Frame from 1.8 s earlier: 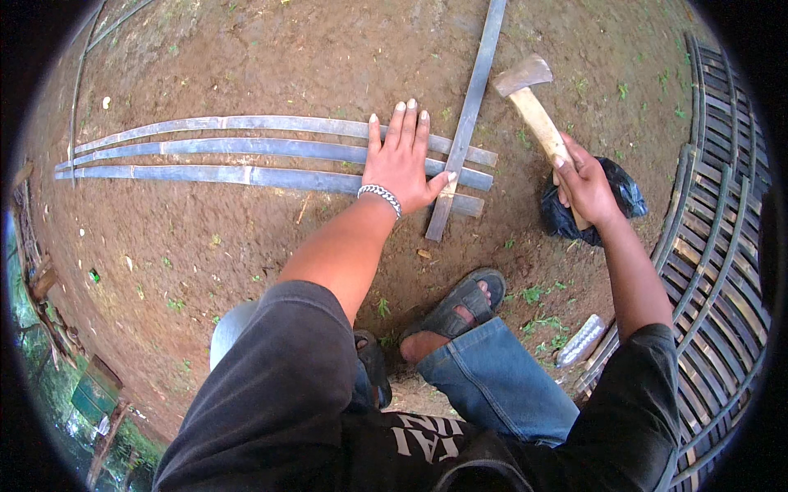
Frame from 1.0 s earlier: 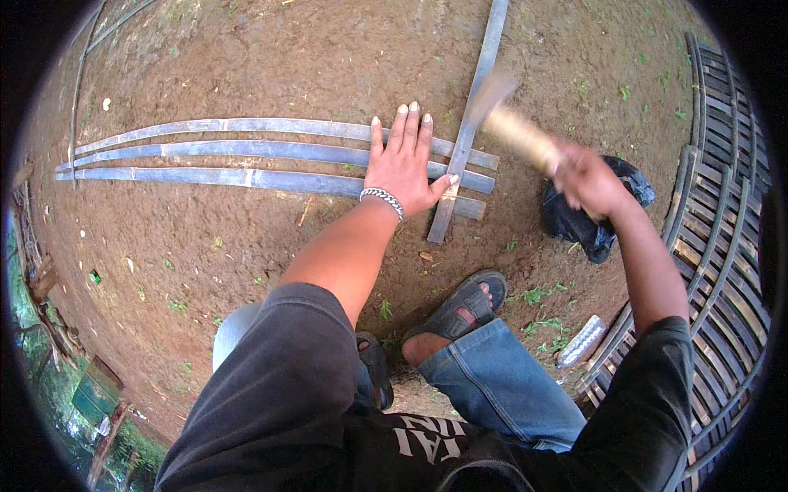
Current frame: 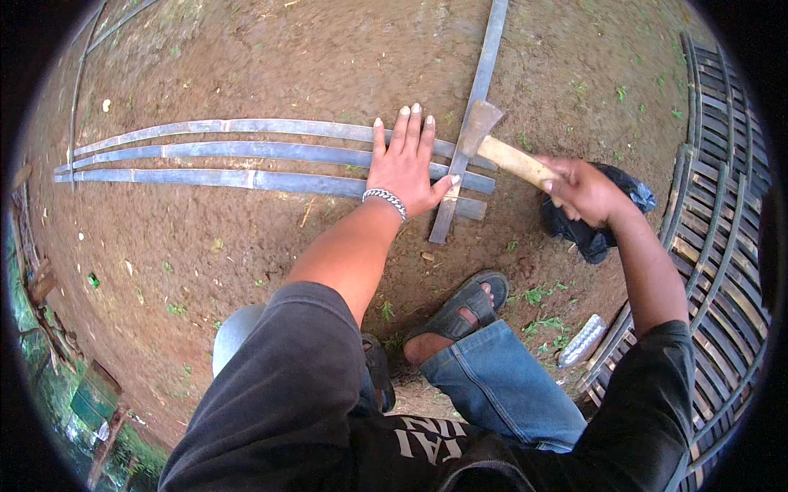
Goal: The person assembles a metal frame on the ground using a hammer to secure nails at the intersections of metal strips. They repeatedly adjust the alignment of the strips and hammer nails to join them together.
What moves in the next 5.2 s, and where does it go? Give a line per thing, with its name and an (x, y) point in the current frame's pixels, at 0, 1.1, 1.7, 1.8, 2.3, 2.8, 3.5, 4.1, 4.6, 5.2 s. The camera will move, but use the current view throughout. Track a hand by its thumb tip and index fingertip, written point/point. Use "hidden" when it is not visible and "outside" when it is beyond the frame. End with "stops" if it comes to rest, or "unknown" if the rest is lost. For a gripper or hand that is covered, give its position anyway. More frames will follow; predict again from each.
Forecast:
wooden-handled hatchet: (508, 155) (514, 179) (512, 185) (523, 180) (558, 203) (486, 184) (500, 189) (493, 182) (568, 184) (560, 172)
right hand: (544, 185)/(532, 165) (520, 224)/(528, 196) (512, 225)/(523, 199) (520, 223)/(533, 196) (518, 228)/(539, 203) (504, 230)/(508, 198) (502, 227)/(513, 200) (501, 229)/(510, 204) (525, 214)/(543, 192) (523, 205)/(537, 187)

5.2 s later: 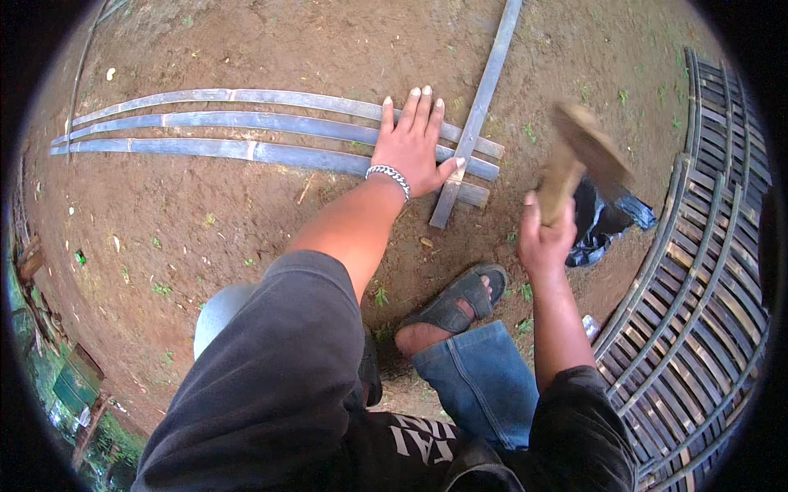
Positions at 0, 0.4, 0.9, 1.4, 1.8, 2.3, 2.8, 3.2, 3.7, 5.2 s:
wooden-handled hatchet: (566, 170) (553, 184) (560, 149) (511, 174) (553, 158) (505, 177) (577, 209) (507, 174) (544, 238) (537, 264)
right hand: (529, 200)/(543, 183) (523, 211)/(535, 194) (542, 198)/(551, 180) (529, 220)/(536, 207) (534, 201)/(545, 189) (517, 224)/(522, 206) (526, 206)/(532, 195) (512, 221)/(521, 207) (543, 271)/(557, 261) (454, 137)/(471, 138)

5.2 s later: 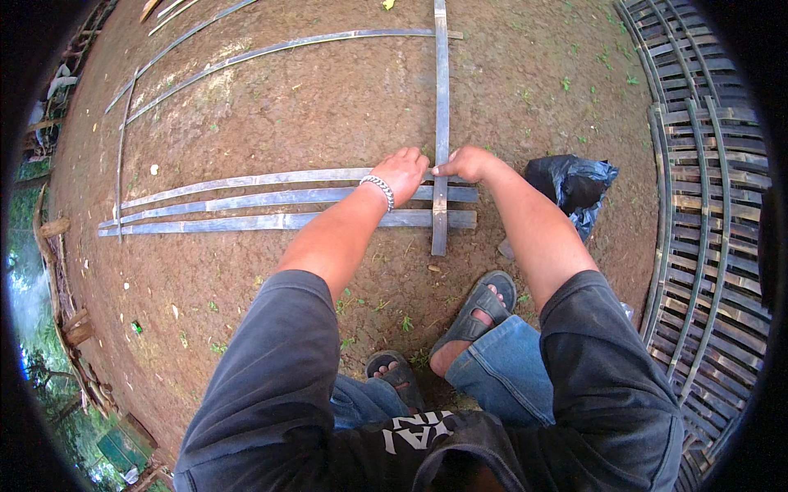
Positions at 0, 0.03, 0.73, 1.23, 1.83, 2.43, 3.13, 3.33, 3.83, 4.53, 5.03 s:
long gray slat: (271, 49) (271, 49) (271, 49) (271, 49) (238, 68) (219, 118) (213, 145) (214, 144) (217, 146) (219, 157) (216, 169)
left hand: (419, 181)/(418, 168) (419, 180)/(418, 168) (386, 185)/(332, 165) (382, 188)/(332, 177) (395, 189)/(352, 176) (397, 186)/(356, 173) (397, 184)/(361, 171) unknown
right hand: (432, 177)/(449, 174) (431, 177)/(450, 174) (488, 156)/(497, 145) (438, 67)/(441, 58) (430, 54)/(411, 39) (388, 120)/(380, 108) (402, 144)/(390, 131) (402, 142)/(391, 130) (390, 144)/(376, 123) (387, 155)/(373, 141) (392, 163)/(379, 150)

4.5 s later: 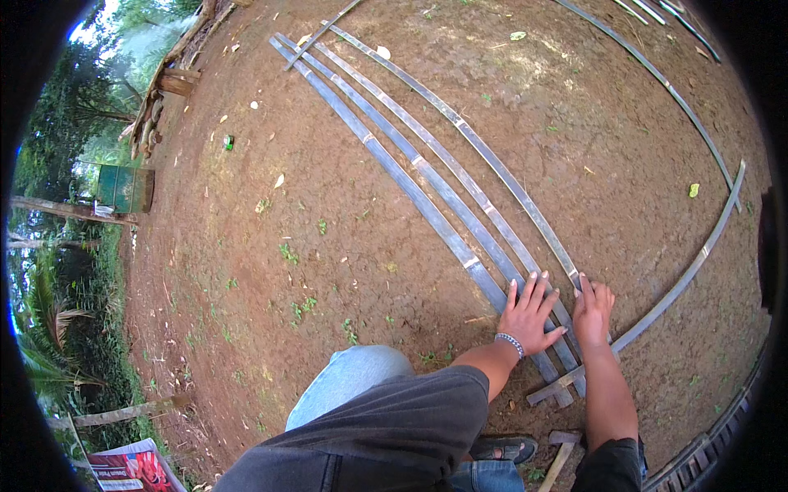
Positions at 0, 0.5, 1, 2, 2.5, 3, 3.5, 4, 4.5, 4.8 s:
long gray slat: (480, 145) (466, 151) (462, 153) (487, 179) (550, 255) (546, 259) (547, 260) (549, 261) (548, 261) (469, 156)
left hand: (561, 330)/(554, 290) (559, 330)/(553, 290) (560, 330)/(553, 289) (556, 331)/(552, 288) (553, 324)/(548, 281) (551, 318)/(551, 279) stops
right hand: (577, 295)/(582, 276) (573, 305)/(578, 288) (573, 308)/(576, 288) (571, 314)/(575, 294) (606, 378)/(620, 374) (597, 371)/(605, 367) (599, 372)/(608, 364) (600, 375)/(609, 363) (599, 375)/(609, 364) (606, 377)/(616, 367)

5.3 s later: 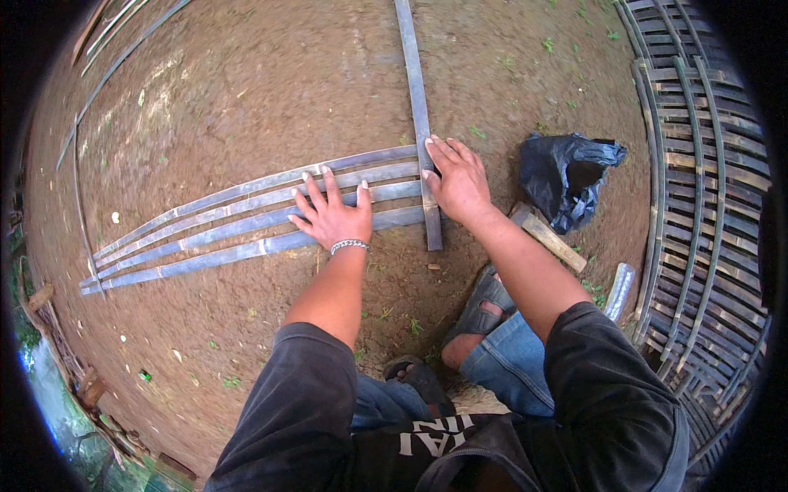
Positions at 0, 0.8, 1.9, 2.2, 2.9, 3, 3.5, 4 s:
right hand: (427, 174)/(429, 142) (427, 185)/(427, 145) (457, 173)/(436, 132) (563, 196)/(544, 172) (548, 164)/(542, 154) (548, 162)/(543, 152) (563, 156)/(558, 147) (604, 206)/(607, 201)

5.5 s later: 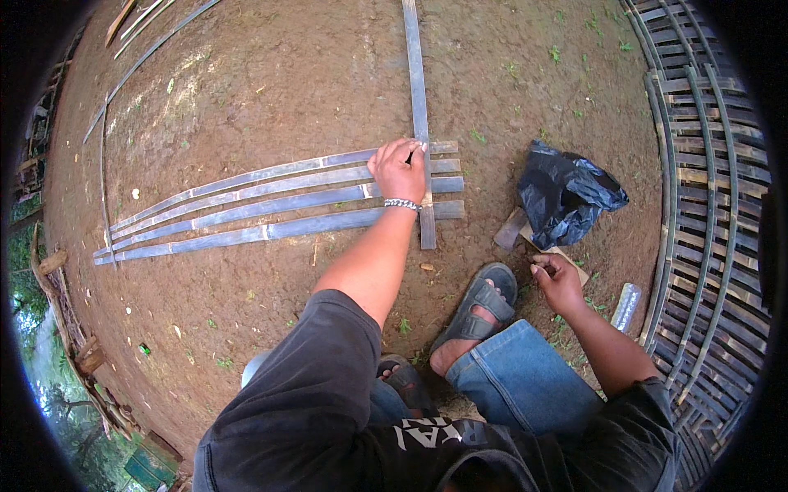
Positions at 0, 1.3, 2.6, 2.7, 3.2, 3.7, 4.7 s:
wooden-handled hatchet: (528, 235) (517, 251) (490, 197) (487, 194) (479, 188) (460, 166) (459, 166)
right hand: (533, 271)/(535, 261) (536, 298)/(535, 278) (493, 226)/(489, 222) (487, 226)/(484, 222) (483, 230)/(485, 219) (479, 216)/(484, 188) (481, 218)/(484, 187)

